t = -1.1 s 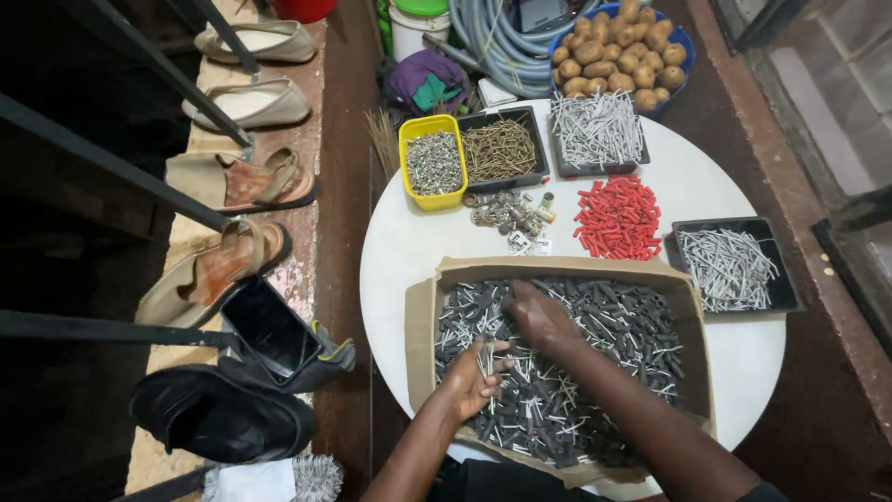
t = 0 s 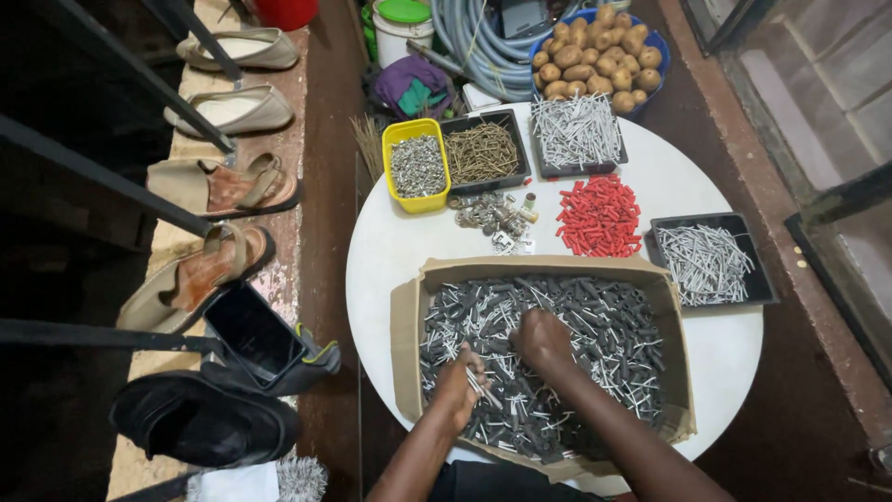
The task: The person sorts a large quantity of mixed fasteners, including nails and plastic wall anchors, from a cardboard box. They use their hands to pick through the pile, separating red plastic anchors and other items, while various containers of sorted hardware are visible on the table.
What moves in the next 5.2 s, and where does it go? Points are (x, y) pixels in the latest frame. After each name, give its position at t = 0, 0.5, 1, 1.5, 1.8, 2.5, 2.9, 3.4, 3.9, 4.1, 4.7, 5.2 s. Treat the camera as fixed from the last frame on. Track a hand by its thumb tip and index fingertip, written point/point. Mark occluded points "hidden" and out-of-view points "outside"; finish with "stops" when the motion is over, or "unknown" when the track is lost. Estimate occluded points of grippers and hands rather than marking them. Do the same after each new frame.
bunch of silver nails: (477, 381) (493, 353) (471, 359) (486, 352) (472, 365) (461, 365) (461, 371) (474, 371) (511, 357) (507, 365) (528, 369) (514, 349)
left hand: (464, 344)/(473, 363) (484, 336)/(491, 356) (468, 343)/(477, 334) (477, 320)/(498, 334) (467, 328)/(470, 350) (458, 330)/(469, 350) (450, 335)/(466, 351) (473, 342)/(487, 345) (492, 318)/(513, 323) (491, 325)/(505, 326) (515, 312)/(516, 344) (494, 306)/(511, 318)
right hand: (521, 332)/(522, 343) (502, 365)/(503, 369) (510, 307)/(508, 316) (523, 321)/(520, 331) (524, 335)/(520, 340) (498, 373)/(505, 349) (505, 352)/(509, 364) (533, 347)/(531, 344) (525, 368)/(520, 360) (516, 383)/(514, 375) (565, 360)/(535, 352) (538, 361)/(522, 362)

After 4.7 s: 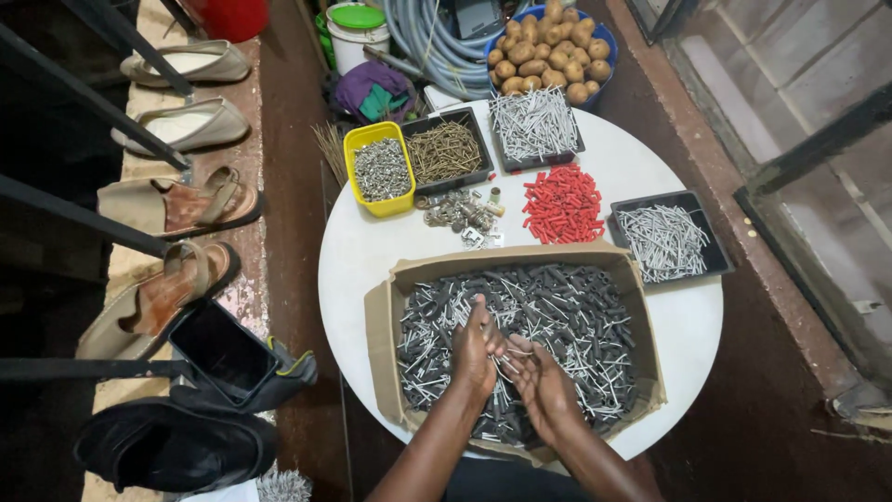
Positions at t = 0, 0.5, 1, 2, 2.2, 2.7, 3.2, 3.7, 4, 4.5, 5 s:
bunch of silver nails: (502, 356) (487, 337) (507, 340) (525, 336) (572, 280) (687, 225) hidden hidden hidden hidden hidden
left hand: (485, 301)/(488, 332) (464, 297)/(482, 307) (491, 301)/(514, 312) (517, 310)/(532, 315) (533, 299)/(539, 305) (481, 327)/(487, 331) (481, 352)/(485, 355) (465, 371)/(459, 372) (452, 376)/(448, 374) (461, 349)/(454, 342) (453, 351)/(441, 348)
right hand: (537, 342)/(508, 338) (511, 347)/(496, 349) (528, 342)/(512, 345) (522, 340)/(523, 323) (584, 313)/(583, 310) (691, 237)/(691, 232) (694, 248)/(705, 235) (557, 315)/(552, 298) (505, 308)/(505, 300) (480, 350)/(482, 346) (472, 338)/(469, 340)

